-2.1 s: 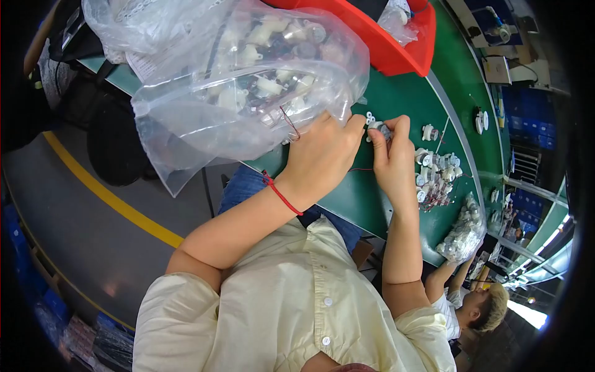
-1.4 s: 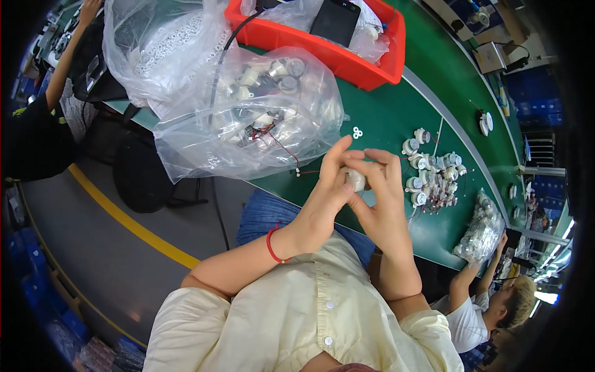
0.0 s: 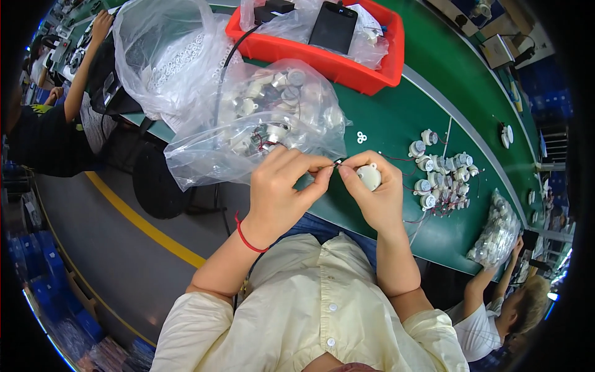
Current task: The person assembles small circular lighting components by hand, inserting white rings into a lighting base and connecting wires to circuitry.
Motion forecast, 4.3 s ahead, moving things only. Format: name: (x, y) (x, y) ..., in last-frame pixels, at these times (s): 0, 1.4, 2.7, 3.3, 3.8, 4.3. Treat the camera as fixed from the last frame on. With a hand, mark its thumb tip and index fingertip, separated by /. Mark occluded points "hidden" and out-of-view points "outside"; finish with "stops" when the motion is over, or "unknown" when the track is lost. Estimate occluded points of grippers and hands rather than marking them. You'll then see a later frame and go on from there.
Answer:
small white round motor with wires: (368, 177) (360, 177) (365, 185) (382, 141) stops
left hand: (321, 170)/(325, 166) (332, 177)/(333, 182) (357, 207)/(357, 175) (348, 175)/(347, 172) (350, 179)/(348, 176) (352, 179)/(350, 175)
right hand: (340, 170)/(345, 172) (343, 185)/(347, 188) (363, 191)/(349, 170) (388, 131)/(385, 136) (381, 139)/(382, 132) (380, 136)/(383, 129)

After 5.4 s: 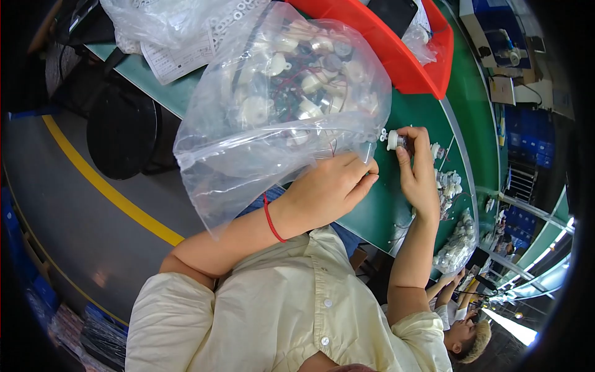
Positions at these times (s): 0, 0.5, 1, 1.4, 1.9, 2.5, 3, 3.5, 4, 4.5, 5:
small white round motor with wires: (395, 140) (392, 142) (386, 139) (433, 151) hidden hidden hidden hidden hidden hidden hidden
small white round motor with wires: hidden hidden hidden hidden hidden hidden (475, 185) (442, 195) (419, 233) (392, 219) (388, 215)
small white round motor with wires: hidden hidden hidden hidden hidden hidden hidden (307, 90) (376, 269) (373, 211) (367, 199)
large clear plastic bag of motors: (284, 102) (284, 102) (284, 102) (284, 102) (295, 88) (287, 92) (288, 91) (278, 91) (265, 91) stops
left hand: (372, 178)/(371, 172) (373, 178)/(372, 173) (365, 179)/(364, 175) (356, 175)/(360, 167) (274, 129)/(283, 107) (290, 165)/(288, 144) (330, 128)/(331, 111) (326, 122)/(327, 83) (384, 290)/(390, 254) (391, 236)/(392, 210) (377, 220)/(395, 198)
right hand: (400, 147)/(400, 133) (402, 153)/(399, 137) (390, 154)/(386, 149) (434, 161)/(439, 156) (396, 188)/(392, 181) (306, 152)/(316, 124) (477, 191)/(479, 160) (450, 193)/(437, 186) (395, 246)/(422, 225) (392, 266)/(411, 221) (395, 211)/(384, 205)

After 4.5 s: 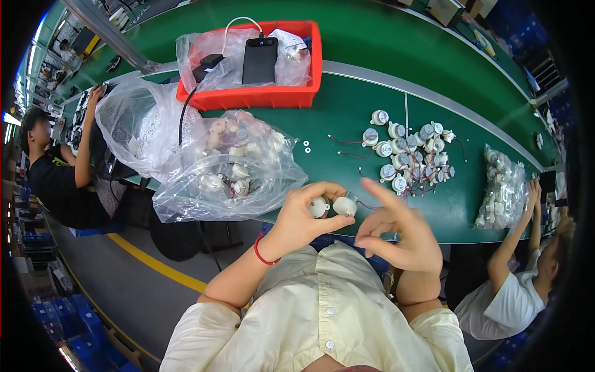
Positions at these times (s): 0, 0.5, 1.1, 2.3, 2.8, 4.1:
small white round motor with wires: (345, 206) (337, 205) (322, 132) (322, 140) (323, 142) (325, 133)
small white round motor with wires: (318, 207) (307, 201) hidden hidden hidden hidden
left hand: (350, 221)/(344, 199) (331, 213)/(335, 188) (297, 161)/(296, 148) (307, 164)/(305, 153) (297, 159)/(295, 144) (322, 179)/(322, 179)
right hand: (354, 248)/(347, 199) (336, 198)/(332, 198) (318, 125)/(323, 128) (315, 132)/(331, 136) (312, 141)/(328, 138) (318, 121)/(332, 128)

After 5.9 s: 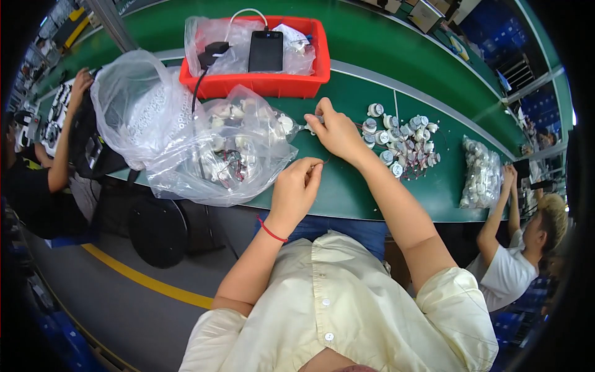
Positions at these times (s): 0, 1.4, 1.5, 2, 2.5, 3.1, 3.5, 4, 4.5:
small white round motor with wires: (315, 124) (325, 121) (325, 121) (327, 124) (414, 109) hidden hidden hidden hidden
large clear plastic bag of motors: (231, 149) (231, 149) (231, 149) (231, 149) (231, 149) (231, 138) (235, 143) (239, 138) (231, 140)
left hand: (321, 169)/(321, 166) (328, 167)/(326, 164) (328, 167)/(326, 165) (332, 170)/(331, 167) (319, 170)/(316, 160) (232, 178)/(229, 172) (226, 172)/(213, 169) (251, 161)/(239, 142) (223, 150)/(216, 127)
right hand: (309, 117)/(323, 113) (315, 113)/(334, 116) (315, 113)/(332, 115) (317, 116)/(328, 116) (408, 102)/(414, 110) (247, 173)/(236, 167) (261, 127)/(249, 117) (251, 138)/(245, 130) (248, 179)/(234, 162)

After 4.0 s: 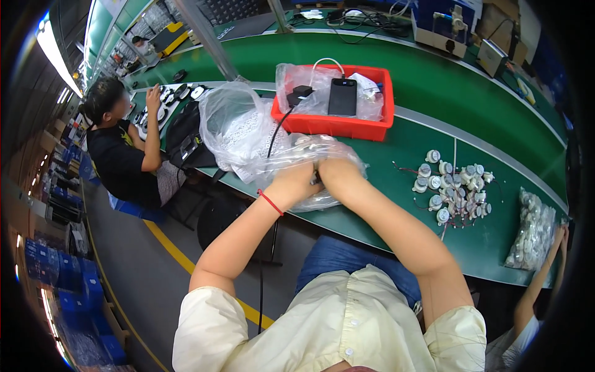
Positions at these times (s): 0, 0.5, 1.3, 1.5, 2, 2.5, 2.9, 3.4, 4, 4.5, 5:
handful of small white rings: hidden hidden hidden (247, 115) (227, 103) (274, 120) (387, 148) (404, 171) (402, 168) (396, 170) (396, 170)
pile of white and silver wired motors: (454, 189) (454, 189) (454, 189) (454, 189) (454, 189) (454, 189) (461, 190) (477, 192) (472, 187) stops
left hand: (320, 187)/(314, 170) (299, 173)/(296, 154) (261, 119)/(257, 108) (258, 112)/(254, 108) (236, 98)/(235, 107) (286, 103)/(286, 118) (396, 150)/(388, 155) (400, 172)/(401, 162) (396, 187)/(406, 162) (388, 212)/(396, 182) (297, 191)/(306, 187)
right hand: (324, 169)/(320, 162) (312, 197)/(304, 181) (395, 173)/(389, 173) (409, 176)/(403, 177) (403, 185)/(398, 186) (407, 191)/(403, 190) (402, 170)/(402, 163) (438, 172)/(438, 164) (433, 191)/(436, 175) (402, 222)/(419, 195) (339, 225)/(331, 210)

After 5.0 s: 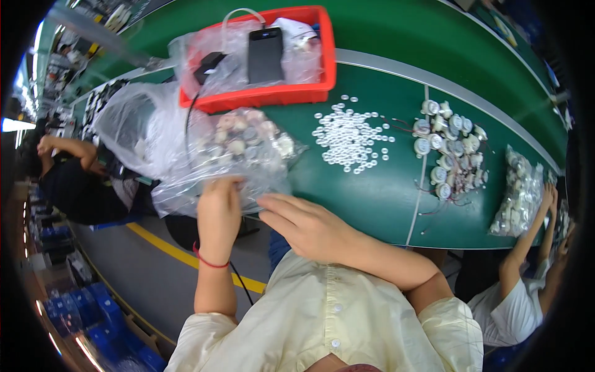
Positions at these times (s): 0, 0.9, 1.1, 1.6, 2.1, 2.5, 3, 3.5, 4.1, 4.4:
small white round motor with wires: hidden hidden (251, 155) (411, 163) (399, 183) (398, 180) (401, 191) (387, 192) (399, 158) (403, 155)
small white round motor with wires: hidden hidden hidden hidden (176, 174) (156, 197) (108, 262) (356, 216) hidden hidden
large clear plastic bag of motors: (232, 163) (242, 155) (238, 162) (238, 167) (229, 171) stops
left hand: (232, 188)/(240, 181) (239, 165)/(233, 154) (240, 177)/(234, 156) (228, 169)/(220, 157) (155, 171)/(169, 149) (198, 182)/(195, 159) (144, 248)/(167, 248) (383, 221)/(379, 197) (385, 208)/(382, 206) (388, 214)/(378, 215)
right hand: (285, 223)/(270, 211) (254, 159)/(252, 147) (254, 166)/(249, 150) (434, 154)/(394, 167) (423, 169)/(384, 162) (417, 173)/(396, 171) (416, 181)/(396, 180) (390, 200)/(386, 181) (403, 150)/(405, 153) (402, 146)/(408, 152)

